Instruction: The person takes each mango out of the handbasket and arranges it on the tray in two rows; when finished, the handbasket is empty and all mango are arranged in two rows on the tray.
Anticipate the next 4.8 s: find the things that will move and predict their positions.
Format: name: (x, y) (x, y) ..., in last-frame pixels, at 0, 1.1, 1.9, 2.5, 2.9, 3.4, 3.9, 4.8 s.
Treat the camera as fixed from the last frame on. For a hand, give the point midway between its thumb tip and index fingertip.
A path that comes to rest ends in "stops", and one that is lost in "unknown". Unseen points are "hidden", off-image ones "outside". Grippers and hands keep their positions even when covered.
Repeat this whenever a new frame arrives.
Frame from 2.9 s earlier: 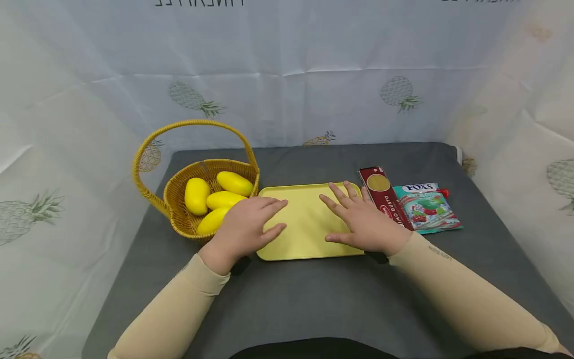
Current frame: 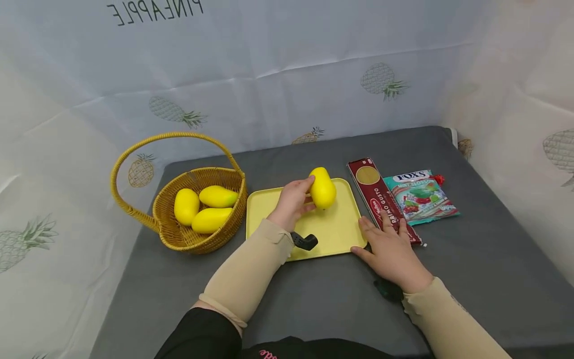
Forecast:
yellow mango: (322, 188) (341, 197) stops
left hand: (315, 179) (334, 186) (301, 184) (196, 164) (178, 179) (184, 184) (202, 182) (216, 180)

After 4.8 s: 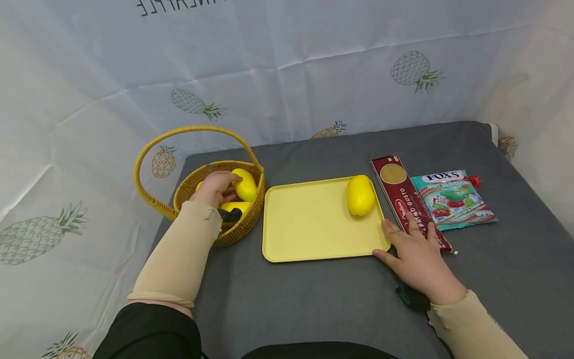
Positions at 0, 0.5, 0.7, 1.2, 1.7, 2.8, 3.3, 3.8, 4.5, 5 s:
yellow mango with green tip: (244, 184) (237, 166) (239, 164) (305, 185) (319, 194) stops
left hand: (234, 174) (224, 155) (226, 152) (296, 173) (314, 182) (309, 181) (285, 182) (230, 172) (233, 201) (231, 204)

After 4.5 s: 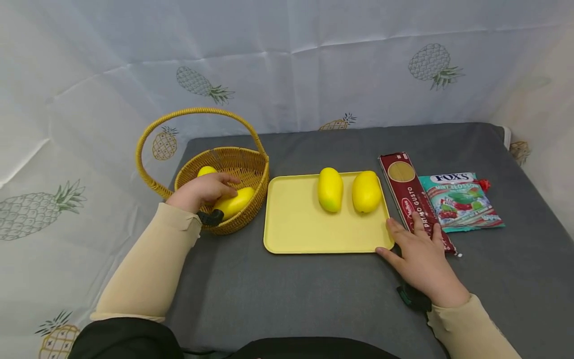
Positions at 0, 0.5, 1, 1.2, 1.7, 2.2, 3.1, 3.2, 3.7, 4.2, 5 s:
yellow mango: (234, 202) (236, 203) (237, 192) (234, 183) (233, 169) (301, 203) (349, 229) (348, 229) (354, 229) stops
left hand: (236, 189) (234, 192) (231, 182) (227, 174) (220, 161) (289, 199) (343, 222) (343, 221) (342, 223) (340, 224) (275, 185)

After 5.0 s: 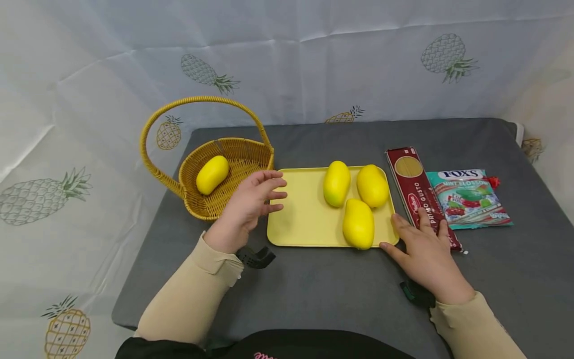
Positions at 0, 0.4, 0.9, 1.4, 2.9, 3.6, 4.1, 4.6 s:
yellow mango: (212, 175) (212, 175) (212, 175) (219, 173) (238, 160) (257, 174) (290, 214) (296, 217)
left hand: (281, 177) (210, 142) (196, 137) (192, 142) (222, 148) (235, 165) (282, 203) (287, 204)

